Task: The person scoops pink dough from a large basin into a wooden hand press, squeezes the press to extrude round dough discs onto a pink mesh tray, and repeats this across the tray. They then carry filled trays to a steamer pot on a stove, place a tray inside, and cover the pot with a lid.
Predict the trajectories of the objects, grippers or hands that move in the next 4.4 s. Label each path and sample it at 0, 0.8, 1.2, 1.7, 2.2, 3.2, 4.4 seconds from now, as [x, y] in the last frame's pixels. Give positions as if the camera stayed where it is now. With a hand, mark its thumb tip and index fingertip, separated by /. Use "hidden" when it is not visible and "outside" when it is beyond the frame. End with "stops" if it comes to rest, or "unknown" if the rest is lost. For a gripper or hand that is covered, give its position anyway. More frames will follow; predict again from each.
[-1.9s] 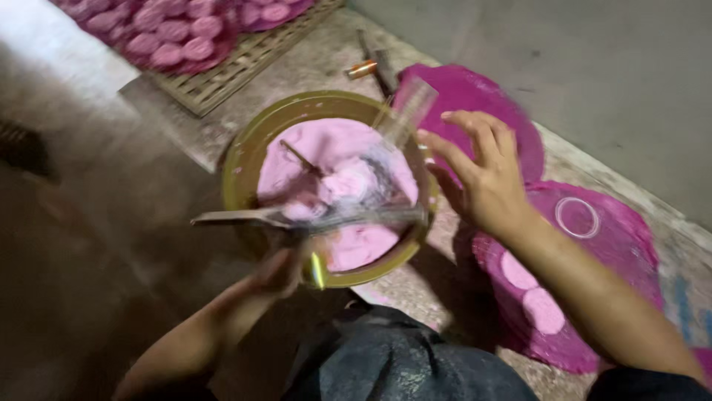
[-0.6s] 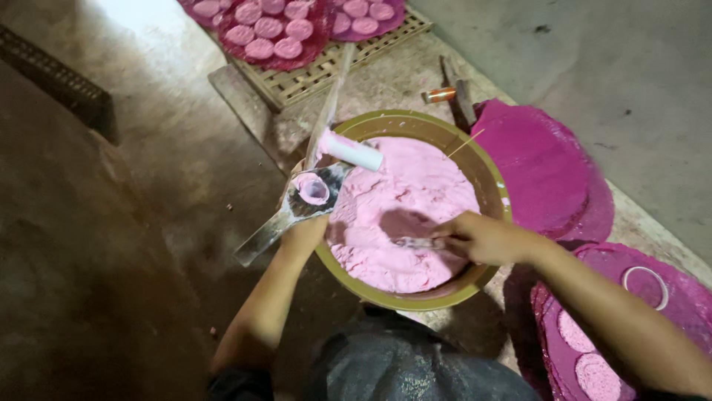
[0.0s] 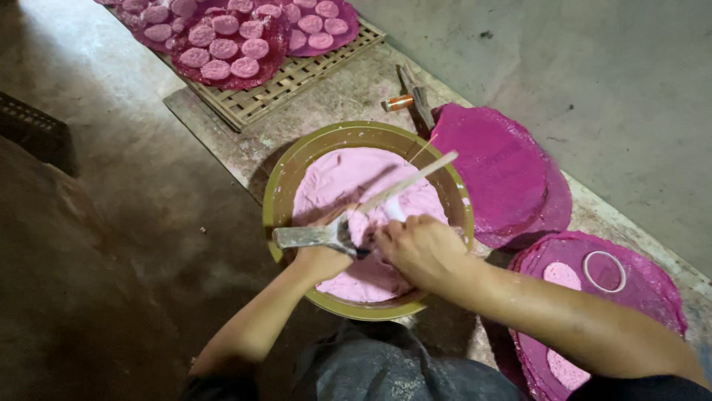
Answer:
wooden hand press with brass barrel: [347, 223] [347, 190] [365, 216] [339, 219] [345, 218] [287, 167] [639, 340]
flat wooden spatula stick: [385, 241] [395, 226] [411, 230] [399, 230] [385, 226] [366, 235] [337, 226]
left hand: [365, 241]/[365, 207] [358, 203]/[331, 160] [355, 215]/[347, 180] [349, 228]/[357, 191] [355, 224]/[353, 189] [305, 203]/[307, 199] [625, 365]/[629, 354]
right hand: [391, 246]/[386, 228] [409, 241]/[398, 212] [424, 242]/[423, 243] [436, 249]/[427, 230] [421, 244]/[409, 222] [388, 249]/[377, 221] outside/[646, 369]

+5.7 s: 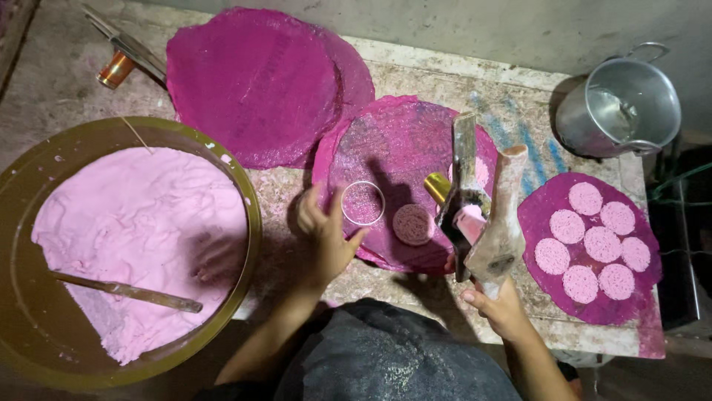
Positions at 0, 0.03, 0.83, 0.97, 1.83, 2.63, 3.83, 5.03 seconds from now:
wooden hand press with brass barrel: [481, 217] [479, 218] [409, 216] [413, 196] [383, 171] [374, 164] [420, 170] [598, 286]
white plastic ring mold: [363, 203] [364, 204] [351, 186] [351, 186] [351, 186] [351, 186] [351, 186] [429, 263]
left hand: [368, 232]/[338, 190] [368, 233]/[342, 188] [316, 133]/[376, 105] [325, 133]/[354, 102] [303, 130]/[317, 123] [298, 116]/[311, 111] [315, 155]/[308, 147] [409, 275]/[406, 207]
right hand: [466, 294]/[460, 256] [465, 294]/[459, 256] [467, 230]/[434, 256] [463, 203]/[440, 237] [413, 180]/[435, 210] [407, 177]/[417, 205] [455, 209]/[429, 209] [592, 340]/[557, 296]

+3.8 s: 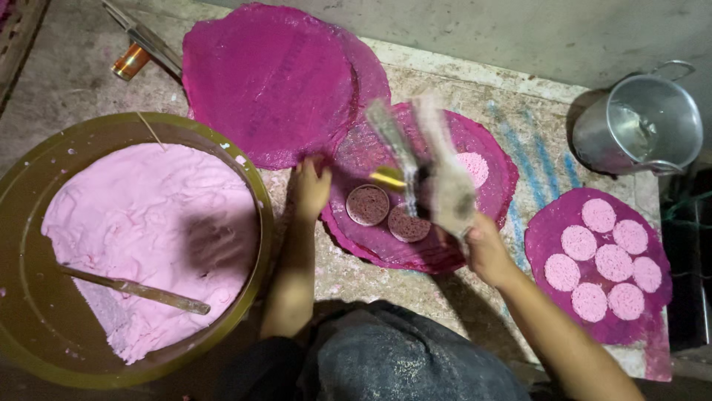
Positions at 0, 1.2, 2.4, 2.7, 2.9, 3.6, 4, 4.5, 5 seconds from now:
wooden hand press with brass barrel: [436, 184] [612, 313] [434, 251] [412, 213] [401, 219] [402, 218] [407, 205] [407, 206] [535, 237]
white plastic ring mold: [367, 205] [442, 283] [394, 235] stops
left hand: [328, 160]/[321, 152] [418, 289]/[420, 221] [343, 155]/[401, 157] [312, 144]/[343, 160] [306, 152]/[335, 168] [312, 147]/[340, 167] [319, 137]/[345, 156] [338, 159]/[360, 165] [390, 252]/[392, 196]
right hand: [470, 227]/[442, 224] [604, 369]/[568, 319] [477, 266]/[464, 297] [445, 226]/[459, 261] [433, 231]/[443, 256] [429, 231]/[437, 248] [437, 222]/[444, 230] [446, 236]/[443, 241] [551, 289]/[505, 278]

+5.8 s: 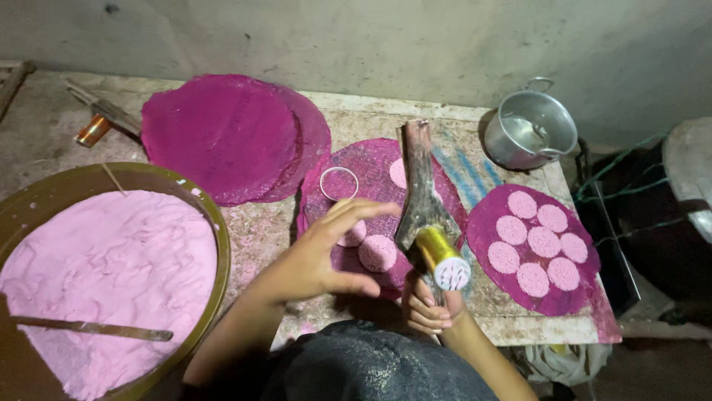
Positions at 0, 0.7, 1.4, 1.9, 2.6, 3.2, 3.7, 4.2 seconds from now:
wooden hand press with brass barrel: [428, 223] [226, 400] outside outside outside outside outside outside
flat wooden spatula stick: [92, 329] [92, 329] [92, 329] [92, 329] [83, 309] [78, 294] [72, 278] [99, 265]
left hand: [379, 297]/[392, 211] [236, 389]/[245, 369] outside [51, 398]/[70, 382] outside outside outside [22, 329]/outside
right hand: [436, 265]/[435, 304] [290, 387]/[276, 324] [119, 291]/[73, 295] [30, 370]/outside [63, 330]/[67, 316] [60, 331]/[81, 309] [15, 296]/[18, 295] [88, 277]/[85, 265]

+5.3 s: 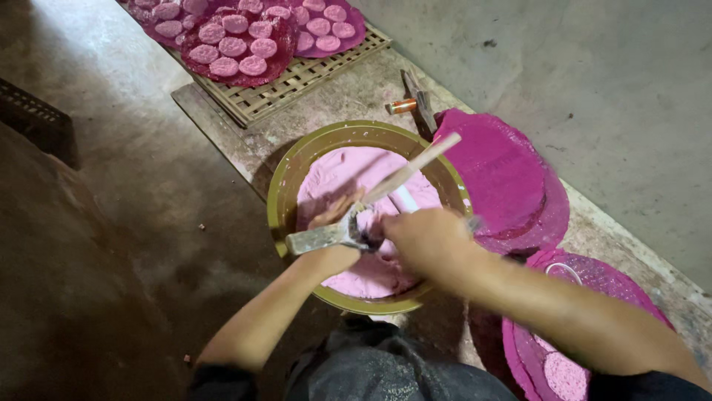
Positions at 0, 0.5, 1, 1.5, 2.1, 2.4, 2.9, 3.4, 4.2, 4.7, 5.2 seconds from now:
wooden hand press with brass barrel: [358, 221] [345, 217] [335, 187] [332, 179] [499, 302] [538, 366] [628, 381] outside outside [640, 348] [609, 294]
flat wooden spatula stick: [384, 227] [381, 224] [378, 221] [381, 241] [364, 202] stops
white plastic ring mold: [564, 276] [564, 276] [564, 276] [564, 276] [564, 276] [564, 276] [564, 276] [564, 276] [565, 318] [567, 312] [567, 312]
round pink mesh tray: [590, 329] [590, 329] [590, 329] [590, 329] [590, 329] [590, 329] [590, 329] [580, 344] [601, 339] stops
left hand: [373, 226]/[360, 188] [361, 232]/[353, 187] [348, 197]/[322, 154] [344, 181]/[304, 144] [464, 336]/[478, 306] [515, 377]/[516, 358] [579, 376]/[589, 367] [531, 284]/[529, 268] [549, 336]/[562, 330] [595, 227]/[657, 254] [554, 210]/[569, 224]
right hand: [404, 241]/[397, 231] [393, 238]/[394, 229] [388, 241]/[375, 205] [395, 256]/[382, 227] [609, 274]/[556, 218] outside outside outside outside [677, 394]/outside [644, 328]/[625, 375]

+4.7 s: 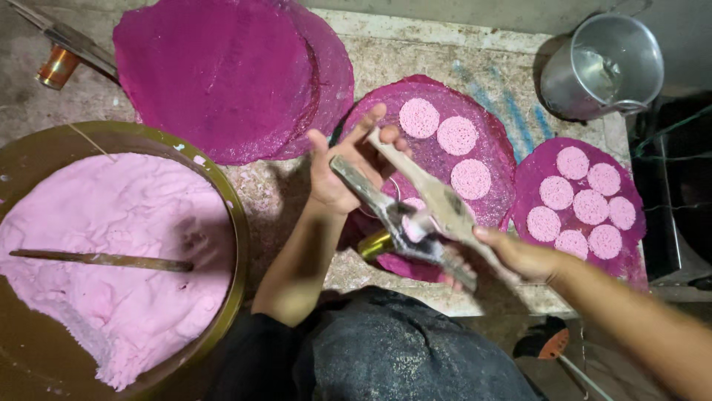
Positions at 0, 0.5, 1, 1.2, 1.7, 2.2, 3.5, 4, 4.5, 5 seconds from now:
wooden hand press with brass barrel: [423, 217] [384, 168] [398, 161] [386, 164] [396, 159] [397, 161] [580, 235] [459, 161] [462, 159] [448, 167]
white plastic ring mold: [380, 196] [380, 196] [380, 196] [380, 196] [380, 196] [380, 196] [441, 185] stops
left hand: [306, 132]/[376, 117] [283, 113]/[305, 122] [309, 101]/[327, 114] [293, 98]/[315, 112] [309, 98]/[329, 111] [316, 110]/[345, 93] [451, 193]/[442, 136] [373, 87]/[401, 109] [381, 96]/[402, 119] [372, 98]/[393, 122]
right hand: [472, 223]/[442, 257] [424, 183]/[440, 224] [430, 178]/[438, 190] [417, 182]/[422, 200] [430, 177]/[440, 205] [441, 193]/[427, 201] [595, 281]/[548, 270] [501, 175]/[502, 212] [496, 174]/[504, 189] [482, 181]/[482, 193]

